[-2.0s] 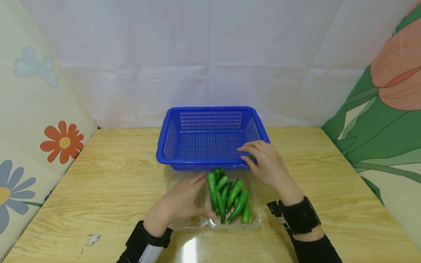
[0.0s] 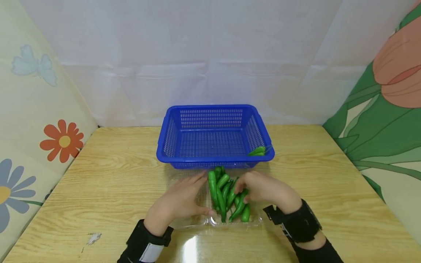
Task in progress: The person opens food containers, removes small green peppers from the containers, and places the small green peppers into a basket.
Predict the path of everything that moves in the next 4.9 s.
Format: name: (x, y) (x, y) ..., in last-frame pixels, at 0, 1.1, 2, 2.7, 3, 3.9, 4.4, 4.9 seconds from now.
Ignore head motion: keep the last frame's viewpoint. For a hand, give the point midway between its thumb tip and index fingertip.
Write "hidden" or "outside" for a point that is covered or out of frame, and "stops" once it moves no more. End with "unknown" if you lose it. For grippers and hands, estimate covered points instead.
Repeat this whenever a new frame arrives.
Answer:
pair of small green peppers: (237, 199) (238, 198) (238, 194) (243, 186) (242, 187) (235, 170) (241, 155) (248, 153)
right hand: (250, 199) (248, 199) (247, 195) (253, 188) (252, 190) (247, 171) (253, 157) (258, 152)

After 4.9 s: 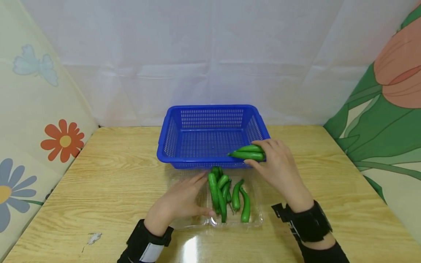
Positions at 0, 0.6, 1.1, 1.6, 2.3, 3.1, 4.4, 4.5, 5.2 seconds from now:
pair of small green peppers: (249, 153) (253, 153) (251, 152) (215, 153) stops
right hand: (259, 153) (263, 152) (262, 153) (262, 153) (256, 155) (244, 168) (246, 193) stops

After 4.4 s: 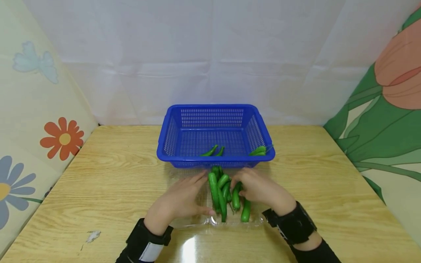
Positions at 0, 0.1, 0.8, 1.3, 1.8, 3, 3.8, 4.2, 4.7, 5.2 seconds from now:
small curved green pepper: (236, 196) (236, 196) (236, 196) (236, 196) (235, 198) (235, 191) (232, 187) (233, 182) (234, 170) (241, 158)
right hand: (246, 193) (246, 193) (246, 195) (246, 194) (247, 194) (247, 189) (246, 181) (248, 175) (249, 168) (255, 159)

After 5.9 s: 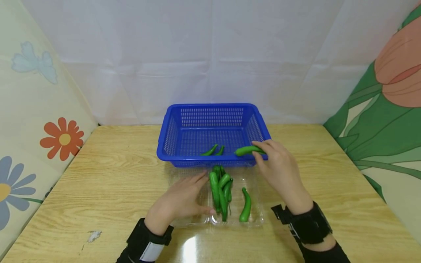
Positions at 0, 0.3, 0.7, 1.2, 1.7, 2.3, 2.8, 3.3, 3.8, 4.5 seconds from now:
small curved green pepper: (249, 150) (251, 149) (256, 150) (253, 151) (237, 148) stops
right hand: (262, 149) (264, 148) (266, 149) (266, 151) (260, 153) (249, 161) (237, 174) (235, 179) (227, 193) (223, 192)

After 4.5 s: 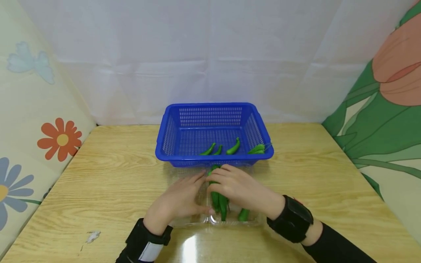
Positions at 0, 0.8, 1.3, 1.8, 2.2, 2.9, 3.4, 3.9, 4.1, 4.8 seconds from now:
slender green pepper: (214, 190) (217, 188) (220, 184) (225, 171) (229, 157) (246, 146) (252, 150) stops
right hand: (222, 191) (226, 183) (232, 177) (239, 166) (245, 157) (259, 148) (259, 150) (258, 151) (258, 151) (255, 151)

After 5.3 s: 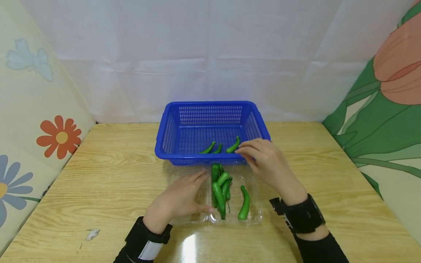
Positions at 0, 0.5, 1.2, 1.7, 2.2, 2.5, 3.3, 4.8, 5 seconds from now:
right hand: (248, 155) (241, 174) (234, 189) (236, 189) (231, 191) (226, 192) (224, 196) (234, 184) (237, 181)

